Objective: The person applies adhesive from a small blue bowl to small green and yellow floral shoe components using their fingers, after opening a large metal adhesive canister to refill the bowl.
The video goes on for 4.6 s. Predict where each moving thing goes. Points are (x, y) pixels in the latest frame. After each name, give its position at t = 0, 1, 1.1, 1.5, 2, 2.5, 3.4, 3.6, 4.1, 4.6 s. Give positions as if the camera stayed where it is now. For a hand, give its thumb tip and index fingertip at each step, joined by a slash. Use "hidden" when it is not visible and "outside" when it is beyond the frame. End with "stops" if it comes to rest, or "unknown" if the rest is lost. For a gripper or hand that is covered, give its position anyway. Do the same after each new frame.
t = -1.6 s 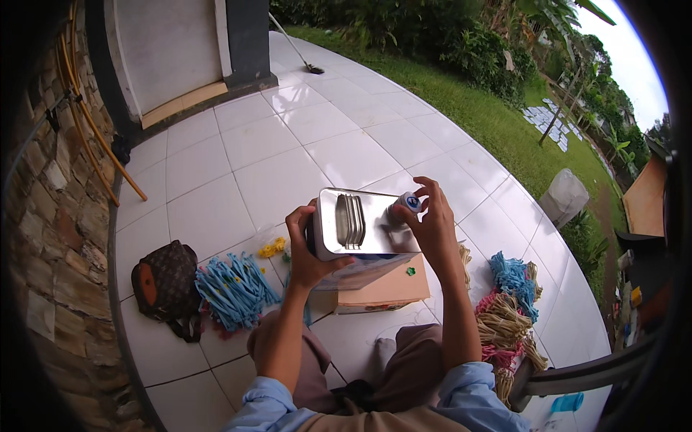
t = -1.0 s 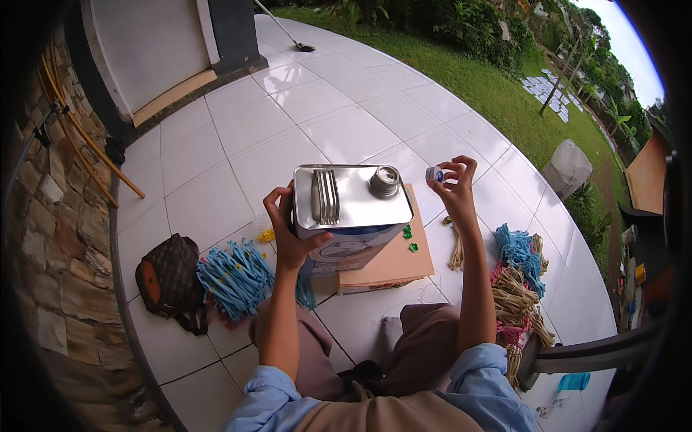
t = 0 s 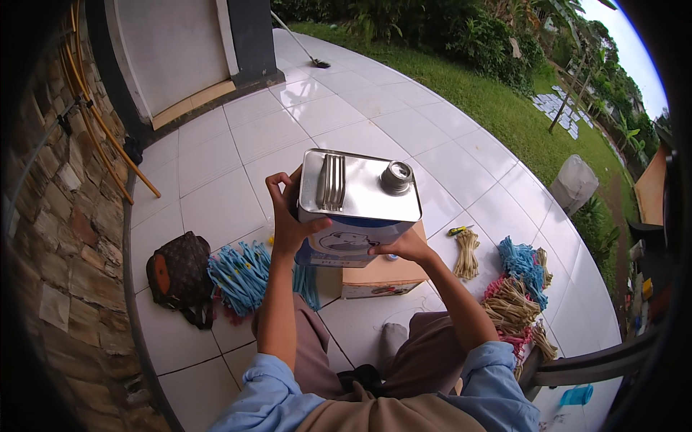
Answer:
large blue metal adhesive canister: (355, 205) (349, 181) (343, 181) (331, 179) (330, 177) (326, 175) (333, 174) (330, 174) (334, 169) (340, 168)
left hand: (333, 218)/(288, 178) (297, 208)/(302, 194) (287, 206)/(292, 192) (273, 187)/(277, 174) (272, 176)/(274, 162) (274, 167)/(274, 155) (281, 163)/(281, 151) (275, 162)/(277, 154) (280, 155)/(281, 145) (285, 154)/(285, 142)
right hand: (368, 254)/(368, 219) (373, 197)/(384, 182) (374, 196)/(377, 188) (365, 200)/(368, 199) (362, 198)/(366, 204) (359, 199)/(361, 205) (358, 197)/(363, 204) (356, 198)/(362, 207) (365, 195)/(363, 203) (369, 194)/(371, 200)

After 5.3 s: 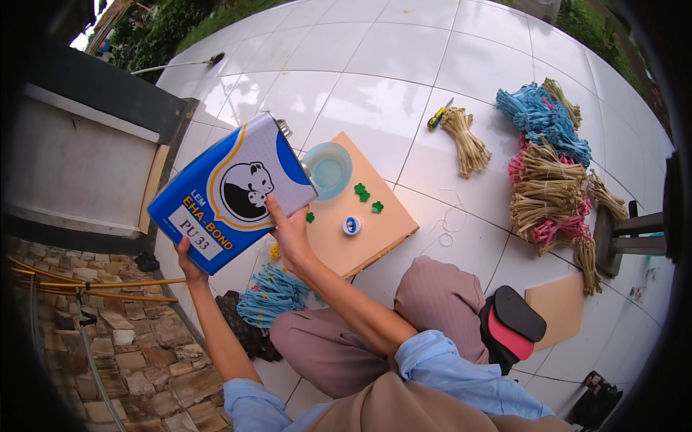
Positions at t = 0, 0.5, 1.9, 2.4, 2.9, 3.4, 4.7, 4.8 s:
large blue metal adhesive canister: (234, 192) (239, 197) (264, 219) (259, 222) (274, 216) (290, 211) (291, 211) (285, 215)
small blue and white cap: (351, 225) (351, 225) (351, 225) (365, 213) (233, 180) (242, 185) (260, 159) (253, 166)
left hand: (182, 238)/(187, 216) (215, 260)/(220, 236) (248, 267)/(218, 231) (246, 271)/(202, 237) unknown
right hand: (270, 195)/(292, 187) (248, 214)/(299, 172) (283, 254)/(276, 147) (373, 223)/(358, 197) (277, 161)/(253, 118) (282, 171)/(248, 144) (320, 236)/(308, 146) (309, 241)/(298, 144)

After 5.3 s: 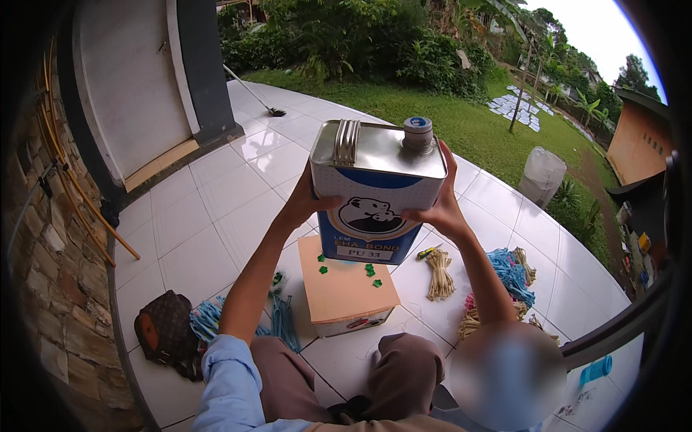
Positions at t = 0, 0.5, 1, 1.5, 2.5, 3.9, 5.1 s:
large blue metal adhesive canister: (375, 189) (411, 202) (391, 224) (394, 228) (388, 220) stops
small blue and white cap: (417, 127) (429, 183) (407, 211) (411, 219) (409, 204) stops
small green flower piece: (376, 283) (376, 283) (376, 283) (376, 283) (376, 283) (377, 283) (344, 252)
left hand: (340, 204)/(323, 155) (385, 218)/(389, 183) (371, 235)/(376, 209) (369, 241)/(381, 215) (310, 249)/(307, 242) (374, 283)/(371, 277) (344, 254)/(342, 252)
right hand: (397, 215)/(439, 142) (420, 224)/(448, 185) (399, 240)/(422, 208) (401, 246)/(423, 214) (339, 241)/(336, 235) (393, 268)/(388, 264) (365, 265)/(351, 251)

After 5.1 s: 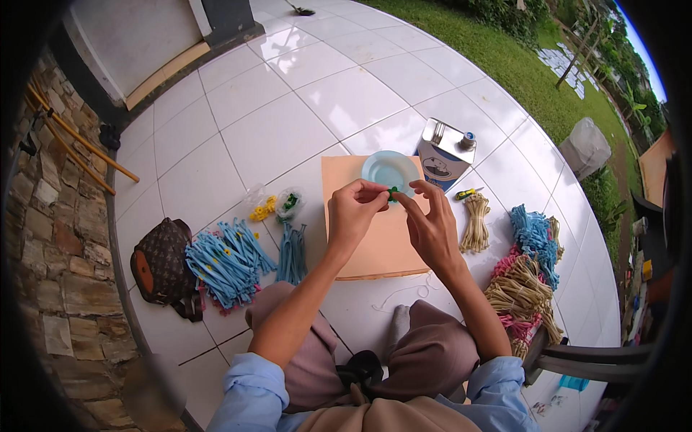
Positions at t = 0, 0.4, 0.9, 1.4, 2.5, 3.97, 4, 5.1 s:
small green flower piece: (391, 194) (378, 187) (337, 202) stops
small green flower piece: (409, 210) (409, 210) (409, 210) (410, 210) (371, 190) (378, 216) (380, 216) (374, 215)
small green flower piece: (412, 215) (412, 215) (412, 215) (412, 215) (412, 215) (412, 215) (412, 215) (383, 186)
left hand: (386, 193)/(384, 189) (372, 188)/(370, 185) (332, 197)/(333, 195) (389, 212)/(382, 207) (367, 190)/(368, 183) (370, 207)/(377, 201) (372, 210)/(378, 205) (380, 186)/(377, 182)
right hand: (413, 213)/(400, 193) (416, 188)/(411, 172) (416, 190)/(415, 181) (416, 220)/(424, 201) (404, 198)/(401, 186) (432, 198)/(436, 185) (429, 204)/(433, 191) (409, 196)/(408, 184)

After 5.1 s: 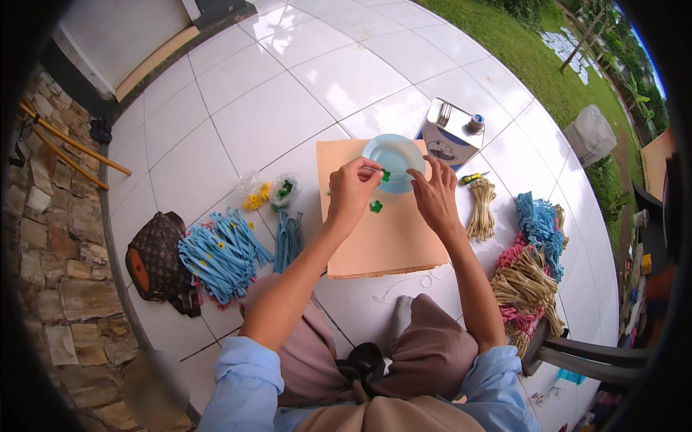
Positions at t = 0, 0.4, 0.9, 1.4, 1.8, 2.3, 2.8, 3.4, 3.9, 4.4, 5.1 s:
small green flower piece: (385, 175) (383, 175) (382, 174) (383, 174) (345, 212) (350, 215) stops
clear plastic bag of yellow flowers: (255, 193) (255, 193) (255, 193) (255, 193) (255, 193) (255, 193) (255, 193) (261, 191) (225, 143) (382, 185) (396, 227)
left hand: (381, 174)/(378, 170) (378, 173)/(380, 167) (378, 170)/(374, 161) (377, 171)/(374, 162) (344, 202)/(343, 196) (320, 175)/(319, 174) (224, 197)/(228, 196) (253, 198)/(251, 187) (219, 153)/(209, 152) (374, 189)/(370, 168) (389, 231)/(392, 210)
right hand: (412, 184)/(411, 171) (412, 180)/(411, 168) (406, 194)/(391, 175) (406, 193)/(391, 175) (413, 174)/(414, 158) (387, 177)/(381, 165) (244, 166)/(242, 160) (259, 189)/(276, 168) (243, 139)/(265, 113) (401, 182)/(424, 147) (414, 231)/(410, 196)

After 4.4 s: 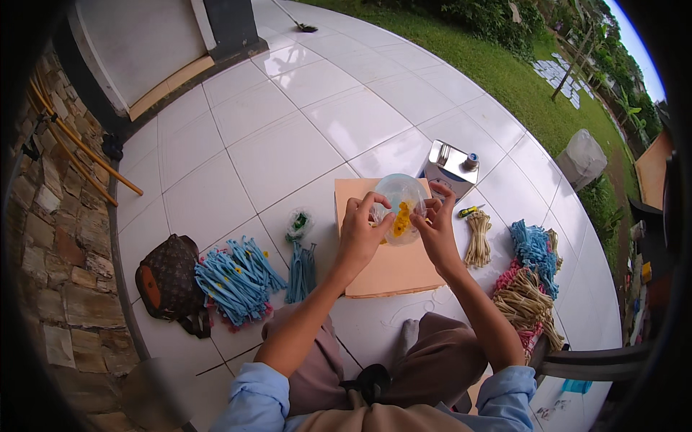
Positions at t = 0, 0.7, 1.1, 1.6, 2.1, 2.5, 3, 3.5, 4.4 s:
clear plastic bag of yellow flowers: (396, 217) (405, 254) (405, 252) (403, 256) (403, 257) (389, 259) (391, 261) (383, 264) (382, 266)
small yellow flower pieces: hidden hidden hidden hidden (411, 246) (437, 228) (426, 245) stops
left hand: (389, 220)/(385, 203) (398, 258)/(401, 240) (392, 260)/(401, 235) (392, 259)/(401, 237) (398, 259)/(403, 236) (376, 261)/(382, 244) (384, 267)/(387, 240) (380, 273)/(379, 245) (380, 273)/(381, 251)
right hand: (411, 214)/(430, 185) (421, 257)/(417, 227) (410, 259)/(408, 220) (410, 257)/(413, 225) (415, 247)/(434, 215) (442, 226)/(460, 209) (433, 242)/(445, 216) (399, 260)/(404, 225) (393, 264)/(395, 231)

